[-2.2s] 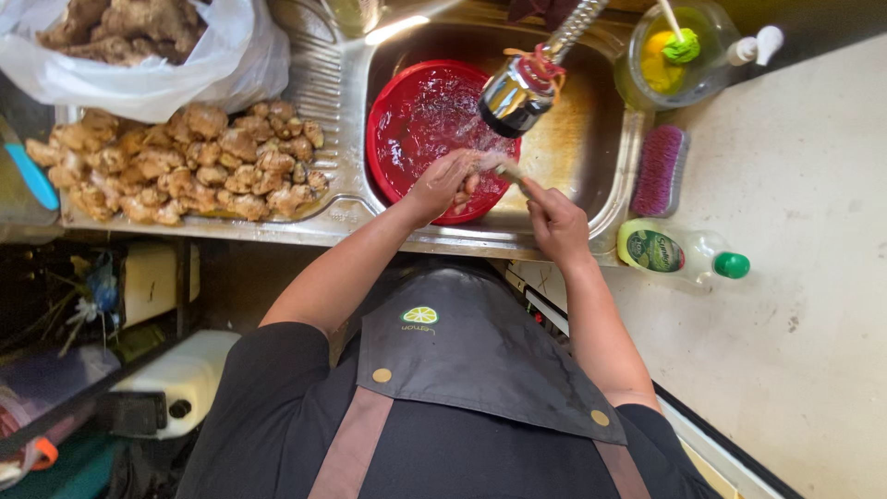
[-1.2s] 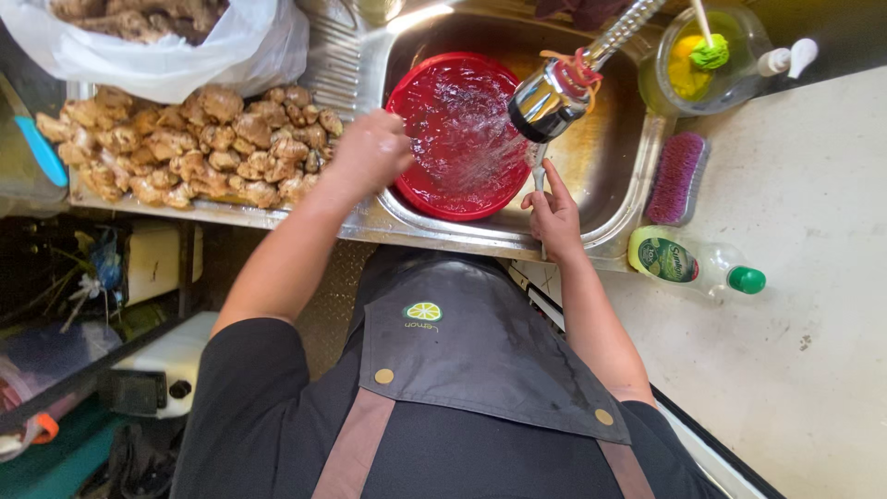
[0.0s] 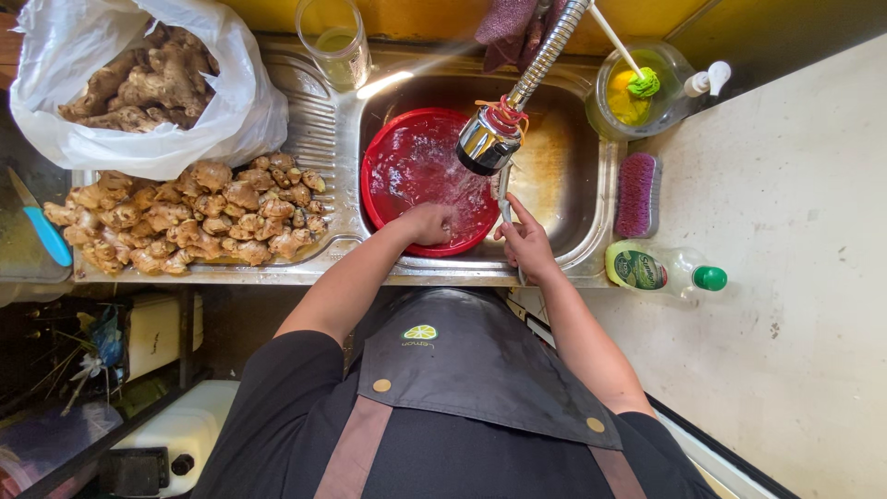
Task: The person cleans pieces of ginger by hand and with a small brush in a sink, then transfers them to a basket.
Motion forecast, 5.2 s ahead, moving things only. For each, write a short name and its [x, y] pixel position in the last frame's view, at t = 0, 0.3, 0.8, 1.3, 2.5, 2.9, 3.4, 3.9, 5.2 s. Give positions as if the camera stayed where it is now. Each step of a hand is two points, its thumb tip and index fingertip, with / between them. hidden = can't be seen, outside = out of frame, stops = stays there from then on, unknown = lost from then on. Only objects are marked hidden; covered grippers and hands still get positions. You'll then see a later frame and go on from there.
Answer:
small grey-handled scrub brush: [504, 194] [505, 196] [491, 200] [518, 190] [507, 209] [494, 206] [508, 195] [472, 201] [486, 192]
small ginger piece: hidden [455, 183] [447, 182] [449, 166] [452, 170] [453, 177] [449, 173] [451, 193] [443, 193]
left hand: [449, 237]/[452, 225] [460, 199]/[454, 180] [436, 176]/[452, 177] [437, 161]/[458, 156] [450, 170]/[448, 153] [454, 190]/[456, 170] [447, 176]/[456, 163] [452, 173]/[468, 168] [433, 172]/[447, 181]
right hand: [502, 226]/[508, 194] [502, 225]/[509, 193] [502, 228]/[492, 200] [524, 210]/[524, 180] [495, 217]/[499, 183] [491, 217]/[489, 184] [515, 218]/[515, 189] [491, 225]/[485, 205] [504, 213]/[495, 191]

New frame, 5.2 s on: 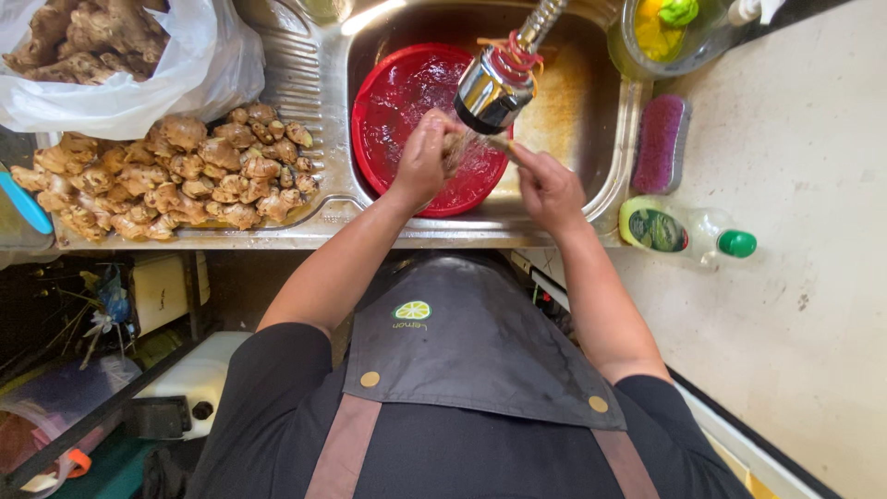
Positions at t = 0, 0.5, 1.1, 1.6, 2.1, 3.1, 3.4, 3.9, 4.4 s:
small grey-handled scrub brush: [502, 144] [483, 150] [517, 144] [536, 139] [491, 148] [511, 165] [532, 156] [550, 148] [547, 150]
left hand: [442, 122]/[457, 132] [447, 118]/[469, 119] [441, 123]/[463, 120] [455, 121]/[466, 118] [455, 122]/[460, 122] [331, 149]/[334, 149] [345, 160]/[338, 147] [461, 161]/[466, 137] [427, 168]/[429, 154]
right hand: [521, 169]/[511, 144] [500, 171]/[492, 146] [537, 170]/[528, 146] [542, 162]/[539, 135] [514, 175]/[507, 154] [514, 192]/[517, 155] [531, 190]/[540, 155] [544, 181]/[558, 146] [541, 184]/[555, 147]

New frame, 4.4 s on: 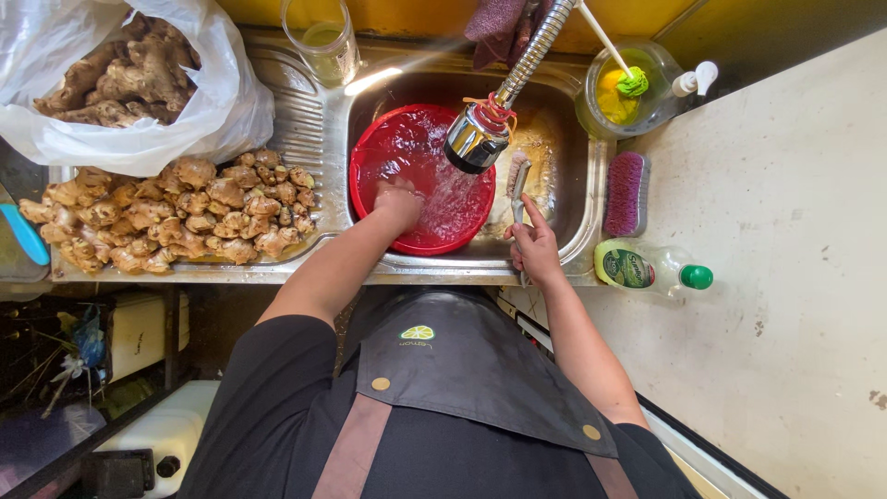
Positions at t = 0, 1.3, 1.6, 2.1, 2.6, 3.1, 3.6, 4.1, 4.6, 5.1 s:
small grey-handled scrub brush: [518, 197] [517, 195] [519, 197] [517, 197] [518, 198] [496, 201] [478, 208] [485, 206] [500, 201] [504, 200]
small ginger piece: hidden hidden [450, 199] [441, 202] [437, 191] [388, 235] [404, 218] [421, 199] [438, 180] [446, 207]
left hand: [409, 213]/[411, 201] [454, 179]/[451, 197] [451, 177]/[459, 189] [445, 180]/[465, 179] [433, 189]/[439, 180] [392, 246]/[387, 231] [111, 375]/[102, 378] [215, 274]/[234, 278] [430, 160]/[447, 154] [448, 184]/[458, 180]
right hand: [514, 226]/[525, 195] [514, 225]/[524, 194] [515, 225]/[525, 196] [513, 226]/[523, 196] [515, 223]/[524, 193] [504, 232]/[506, 200] [493, 229]/[482, 204] [499, 231]/[495, 202] [508, 232]/[508, 202] [518, 222]/[508, 193]

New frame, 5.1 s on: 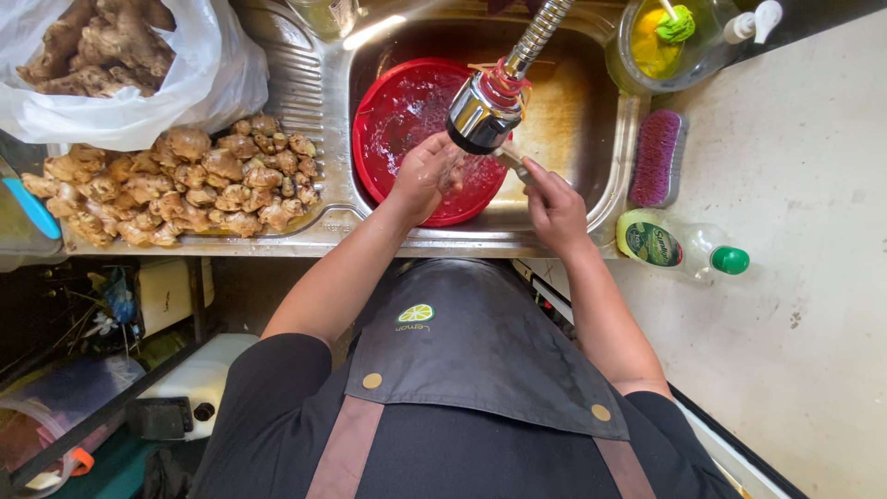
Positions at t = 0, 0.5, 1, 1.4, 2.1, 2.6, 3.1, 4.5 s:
small grey-handled scrub brush: [516, 164] [502, 164] [485, 174] [539, 167] [534, 175] [535, 173] [531, 167] [544, 169]
small ginger piece: [452, 172] [410, 172] hidden hidden hidden hidden hidden hidden
left hand: [454, 146]/[465, 140] [430, 168]/[430, 160] [264, 148]/[265, 145] [440, 187]/[439, 143] [423, 179]/[423, 174] [469, 152]/[483, 127] [454, 228]/[449, 199] [386, 209]/[398, 195]
right hand: [531, 188]/[521, 156] [511, 189]/[509, 158] [498, 200]/[494, 169] [538, 195]/[547, 161] [530, 207]/[539, 173] [533, 205]/[541, 172] [531, 199]/[538, 166] [540, 201]/[546, 172]

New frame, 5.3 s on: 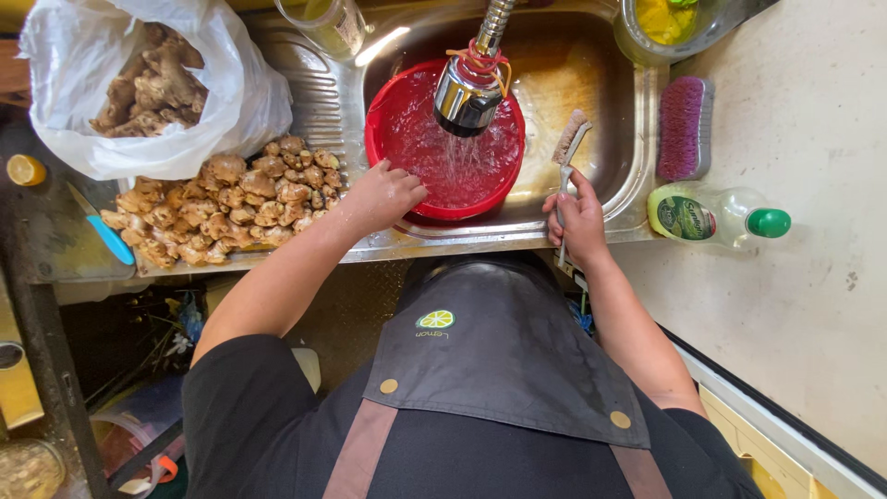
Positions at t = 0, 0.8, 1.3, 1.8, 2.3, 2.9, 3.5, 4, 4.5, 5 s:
red plastic basin: [445, 140] [434, 150] [414, 167] [398, 182] [472, 145] [475, 183] [460, 132] [467, 138] [487, 122] [487, 122]
left hand: [404, 203]/[412, 197] [409, 175]/[411, 179] [383, 138]/[403, 144] [381, 125]/[408, 121] [434, 175]/[444, 152] [416, 165]/[417, 166] [426, 203]/[438, 187] [441, 233]/[444, 212] [442, 245]/[447, 219] [250, 92]/[223, 73]

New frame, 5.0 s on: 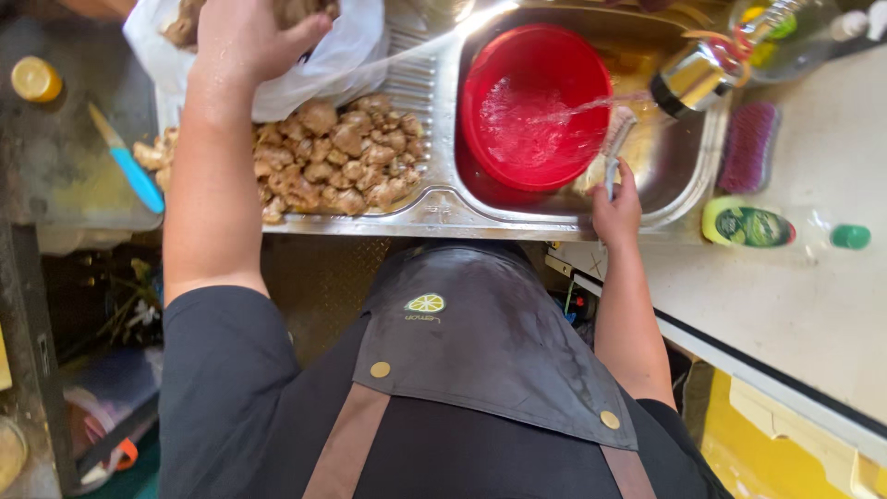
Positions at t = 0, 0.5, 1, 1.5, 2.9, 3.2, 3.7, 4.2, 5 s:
small grey-handled scrub brush: [613, 155] [687, 148] [784, 65] [679, 98] [821, 56] stops
large branched ginger root: hidden outside [433, 91] [499, 135] [551, 147] [553, 149] [547, 129] [542, 108] [542, 108]
left hand: [320, 24]/outside outside [432, 120]/[420, 68] [498, 156]/[488, 116] [561, 156]/[555, 126] [567, 141]/[564, 136] [555, 155]/[551, 140] [369, 15]/outside [309, 34]/outside
right hand: [600, 187]/[622, 159] [646, 173]/[666, 151] [786, 65]/[762, 43] [653, 140]/[665, 97] [565, 140]/[566, 122] [571, 129]/[572, 112] [579, 130]/[574, 123] [570, 167]/[569, 138] [568, 161]/[565, 145]

